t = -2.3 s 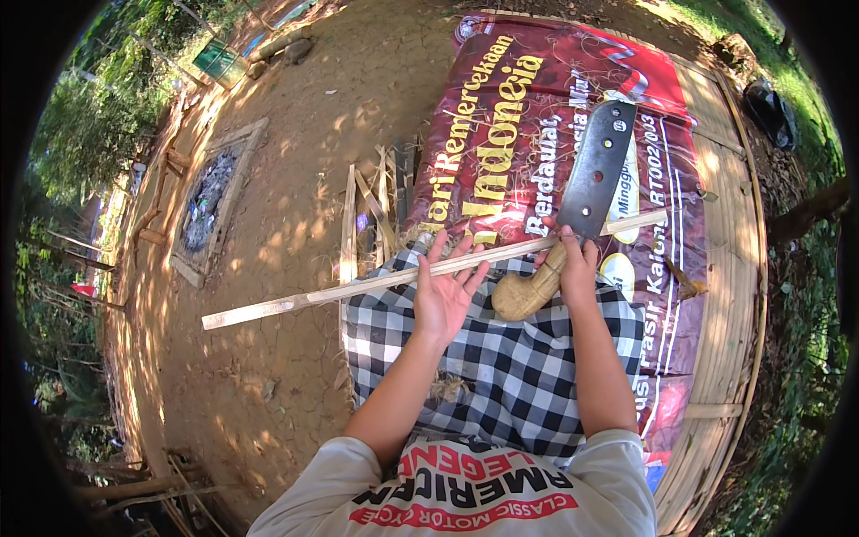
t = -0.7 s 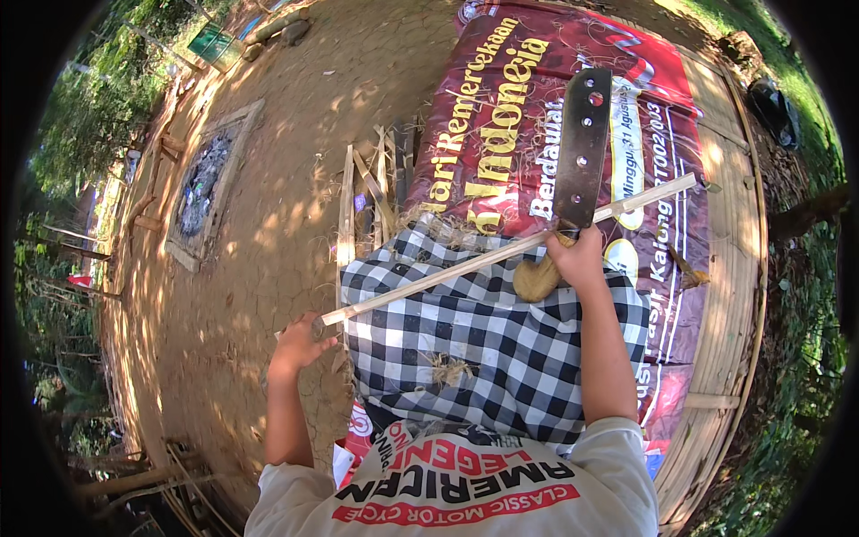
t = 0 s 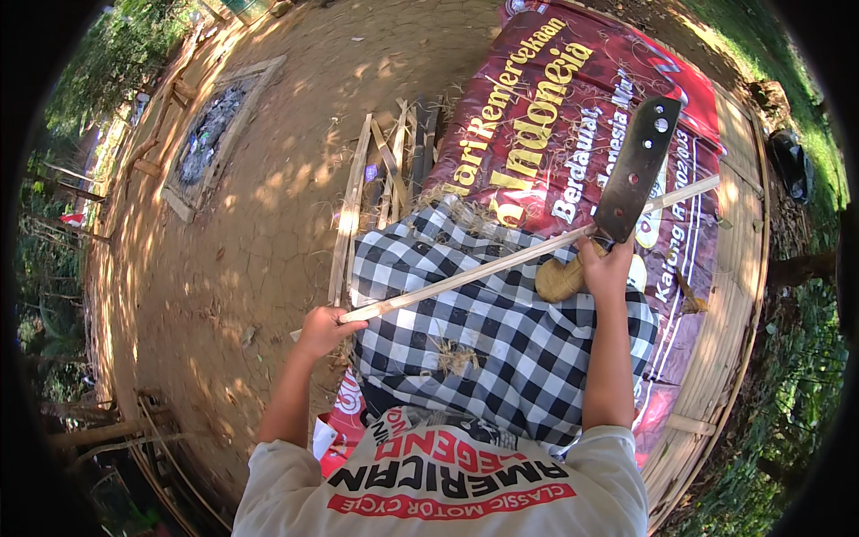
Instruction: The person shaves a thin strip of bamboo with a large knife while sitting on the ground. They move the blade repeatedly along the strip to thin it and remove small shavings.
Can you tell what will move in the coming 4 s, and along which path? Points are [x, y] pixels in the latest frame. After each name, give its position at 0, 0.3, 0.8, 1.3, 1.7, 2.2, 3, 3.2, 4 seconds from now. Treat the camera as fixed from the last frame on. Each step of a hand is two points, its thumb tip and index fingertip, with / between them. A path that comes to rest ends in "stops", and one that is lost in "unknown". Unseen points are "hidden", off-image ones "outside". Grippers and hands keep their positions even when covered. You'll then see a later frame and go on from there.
large knife with wooden handle: [623, 199] [614, 189] [497, 269] [421, 294] [410, 303] [445, 284] [460, 219] [494, 191] [401, 292]
long thin bamboo strip: [503, 263] [487, 170] [484, 166] [487, 182] [468, 182] stops
left hand: [362, 323]/[353, 322] [386, 308]/[380, 315] [387, 325]/[382, 341] [393, 325]/[384, 348] [389, 325]/[382, 349] [393, 328]/[387, 357] [398, 327]/[390, 356] [396, 323]/[388, 354] [390, 316]/[381, 348]
right hand: [585, 236]/[602, 217] [583, 240]/[599, 218] [543, 277]/[544, 258] [472, 309]/[470, 286] [455, 312]/[453, 289] [495, 282]/[492, 267] [485, 268]/[491, 250] [500, 259]/[509, 247] [455, 306]/[454, 290]

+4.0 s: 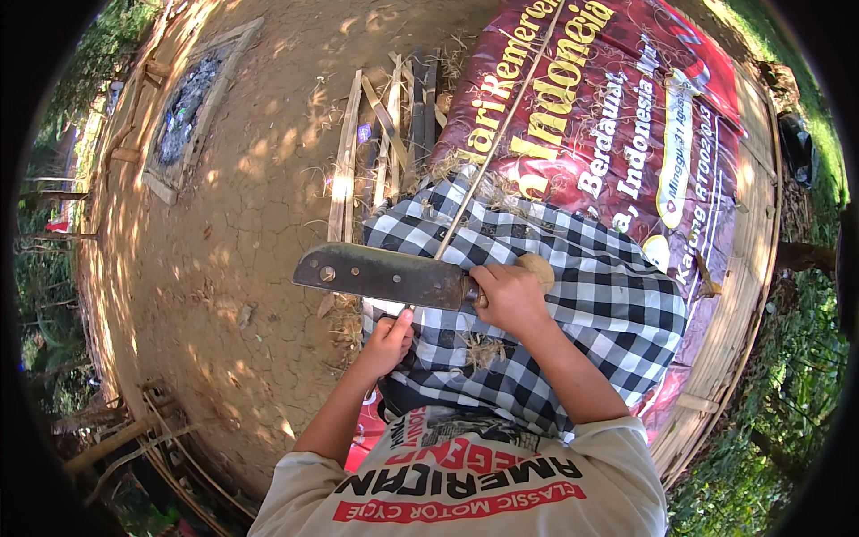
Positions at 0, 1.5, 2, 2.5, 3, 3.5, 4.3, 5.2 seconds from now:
large knife with wooden handle: [419, 282] [507, 189] [426, 258] [557, 145] [447, 226] [578, 131] [597, 138] [598, 138]
long thin bamboo strip: [491, 156] [481, 163] [473, 180] [489, 179] [473, 177] [479, 171] [482, 218] [466, 199]
left hand: [407, 308]/[399, 344] [405, 303]/[392, 340] [402, 303]/[392, 339] [405, 303]/[391, 338] [401, 307]/[389, 343] [397, 309]/[383, 341] [351, 357]/[344, 377] [333, 378]/[332, 393]
right hand: [480, 294]/[480, 279] [546, 230]/[553, 222] [482, 259]/[484, 250] [587, 195]/[593, 193] [506, 234]/[507, 222] [596, 182]/[605, 178] [608, 184]/[614, 183] [603, 185]/[611, 184]

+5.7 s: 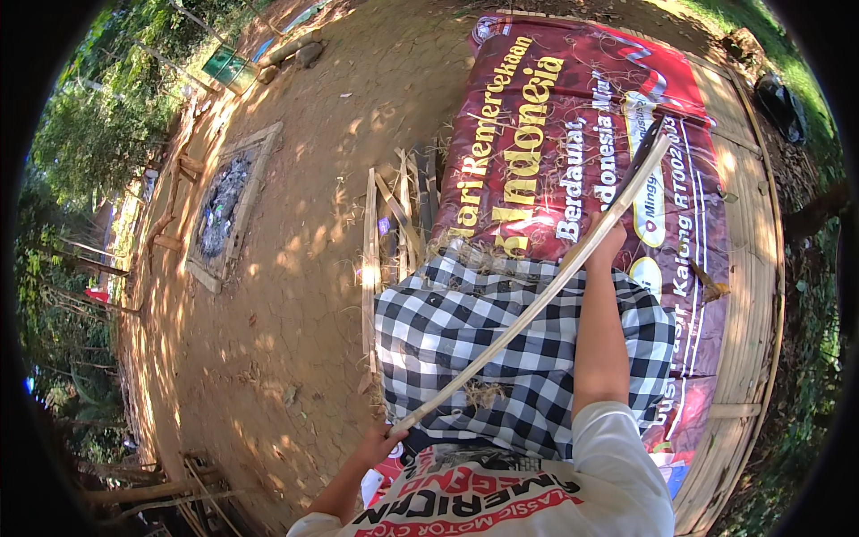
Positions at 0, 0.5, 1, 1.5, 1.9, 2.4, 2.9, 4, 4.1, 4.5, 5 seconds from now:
large knife with wooden handle: [631, 172] [642, 197] [629, 174] [575, 229] [487, 318] [551, 269] [501, 326] [550, 263] [562, 250] [503, 285] [537, 257]
long thin bamboo strip: [553, 289] [559, 290] [510, 256] [529, 272] [533, 272] [549, 287] [542, 280] [533, 268] [533, 253] [522, 240] [531, 251]
left hand: [406, 433]/[394, 441] [402, 430]/[391, 437] [395, 421]/[390, 432] [401, 421]/[396, 431] stops
right hand: [594, 212]/[595, 220] [604, 208]/[604, 211] [593, 210]/[597, 209] [573, 289]/[573, 279] [521, 366]/[519, 355] [552, 332]/[560, 323] [531, 364]/[537, 354] [566, 323]/[570, 308] [573, 311]/[576, 299] [538, 333]/[541, 317] [552, 322]/[554, 309]

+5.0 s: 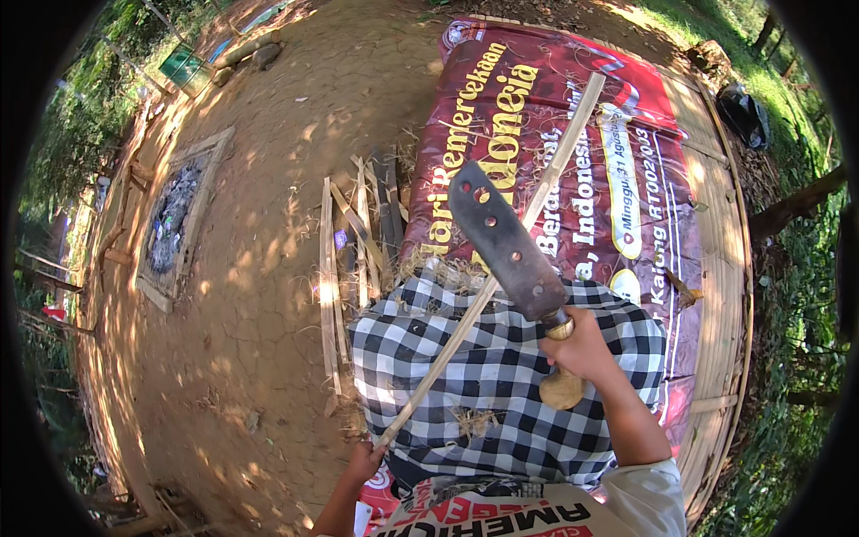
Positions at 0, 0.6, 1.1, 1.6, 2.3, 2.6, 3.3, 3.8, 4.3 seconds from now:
large knife with wooden handle: [529, 279] [509, 307] [485, 344] [501, 313] [463, 345] [438, 394] [509, 335] [576, 237] [535, 241]
long thin bamboo strip: [505, 266] [507, 266] [503, 276] [514, 260] [496, 253] [490, 253] [442, 282] [547, 234] [522, 201]
left hand: [385, 448]/[378, 459] [387, 446]/[381, 457] [388, 446]/[382, 458] [391, 442]/[383, 454] [394, 438]/[387, 449] [391, 436]/[386, 449] [382, 432]/[383, 449] [416, 401]/[403, 419] [414, 397]/[405, 420]
right hand: [548, 346]/[549, 332] [536, 364]/[537, 347] [525, 384]/[524, 366] [518, 382]/[519, 362] [493, 407]/[493, 384] [481, 427]/[480, 403] [520, 405]/[527, 390] [573, 333]/[584, 325] [552, 316]/[554, 294]

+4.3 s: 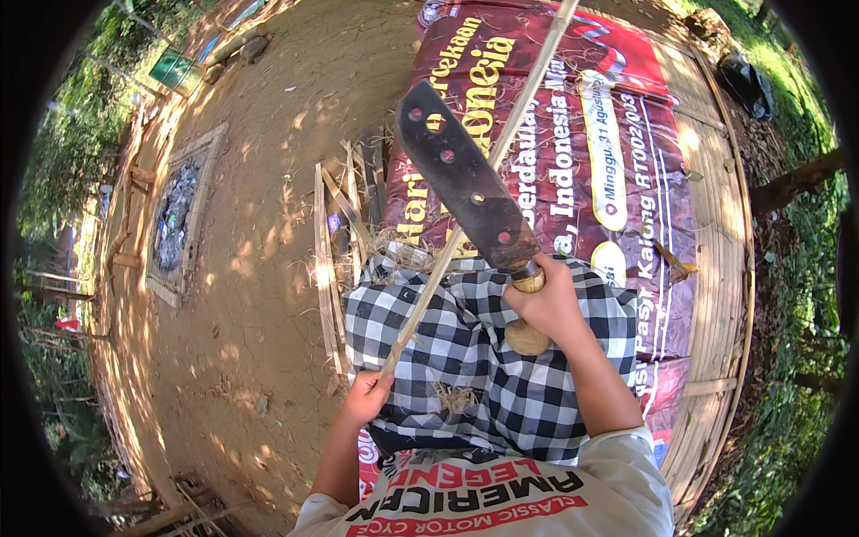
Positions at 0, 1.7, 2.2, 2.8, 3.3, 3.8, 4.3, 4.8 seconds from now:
large knife with wooden handle: [489, 216] [496, 236] [494, 255] [493, 273] [500, 270] [525, 261] [504, 278] [511, 268]
long thin bamboo strip: [489, 175] [488, 211] [493, 223] [501, 246] [505, 236] [501, 241] [475, 225] [483, 224]
left hand: [388, 373]/[382, 395] [400, 369]/[395, 386] [403, 374]/[398, 387] [410, 377]/[402, 386] [415, 375]/[409, 383] [413, 374]/[403, 385] [402, 374]/[396, 387] [403, 370]/[401, 384]
right hand: [508, 292]/[512, 270] [514, 299]/[515, 283] [522, 308]/[519, 294] [521, 325]/[521, 309] [525, 331]/[524, 310] [534, 322]/[535, 297] [519, 336]/[520, 316] [516, 332]/[518, 315]

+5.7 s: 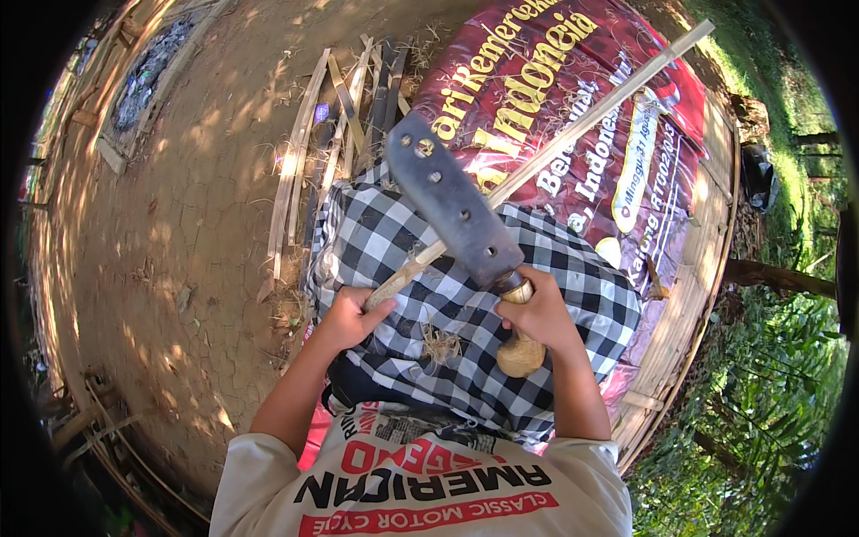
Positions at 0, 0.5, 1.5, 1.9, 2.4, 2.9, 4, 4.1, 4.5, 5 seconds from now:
large knife with wooden handle: [483, 242] [531, 209] [522, 193] [505, 204] [477, 216] [503, 197] [479, 213] [489, 212] [456, 234] [474, 221]
long thin bamboo strip: [529, 169] [521, 167] [527, 156] [502, 149] [487, 145] [480, 133] [478, 155] [487, 154] [478, 154] [486, 152]
left hand: [393, 304]/[378, 317] [394, 305]/[384, 315] [388, 304]/[380, 314] [380, 302]/[365, 317] [374, 300]/[360, 316] [371, 296]/[355, 313] [380, 298]/[366, 315] stops
right hand: [500, 305]/[499, 288] [525, 271]/[528, 260] [508, 251]/[510, 236] [506, 256]/[509, 237] [489, 269]/[488, 253] [501, 253]/[502, 239] [491, 270]/[488, 254] [488, 271]/[485, 257] [471, 290]/[466, 273] [477, 283]/[478, 271]

